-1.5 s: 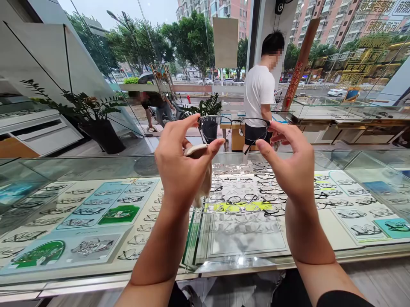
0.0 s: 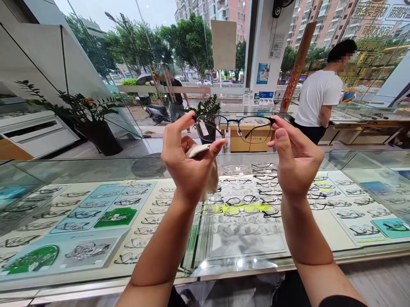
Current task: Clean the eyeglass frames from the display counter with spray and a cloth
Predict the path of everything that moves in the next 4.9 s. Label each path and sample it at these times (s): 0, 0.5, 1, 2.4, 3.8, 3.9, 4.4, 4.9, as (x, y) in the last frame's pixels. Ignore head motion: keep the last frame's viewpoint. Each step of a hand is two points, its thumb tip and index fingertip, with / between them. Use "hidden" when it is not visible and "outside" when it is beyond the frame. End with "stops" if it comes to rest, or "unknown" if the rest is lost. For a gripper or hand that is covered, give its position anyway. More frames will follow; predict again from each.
black eyeglass frames: (233, 127) (235, 131) (242, 133) (241, 134) (248, 149) (241, 159) (240, 183) (240, 189)
beige cleaning cloth: (207, 166) (207, 165) (212, 169) (217, 175) (185, 209) (175, 204) (187, 207) (189, 210)
left hand: (230, 144)/(196, 115) (231, 147)/(197, 114) (237, 148)/(204, 118) (233, 145)/(204, 124) (182, 149)/(201, 166) (163, 149)/(185, 165) (186, 160)/(200, 173) (192, 160)/(204, 175)
right hand: (278, 133)/(272, 117) (282, 130)/(273, 128) (282, 126)/(276, 130) (282, 127)/(278, 133) (251, 166)/(252, 165) (244, 170)/(245, 170) (244, 185)/(241, 187) (246, 190)/(243, 194)

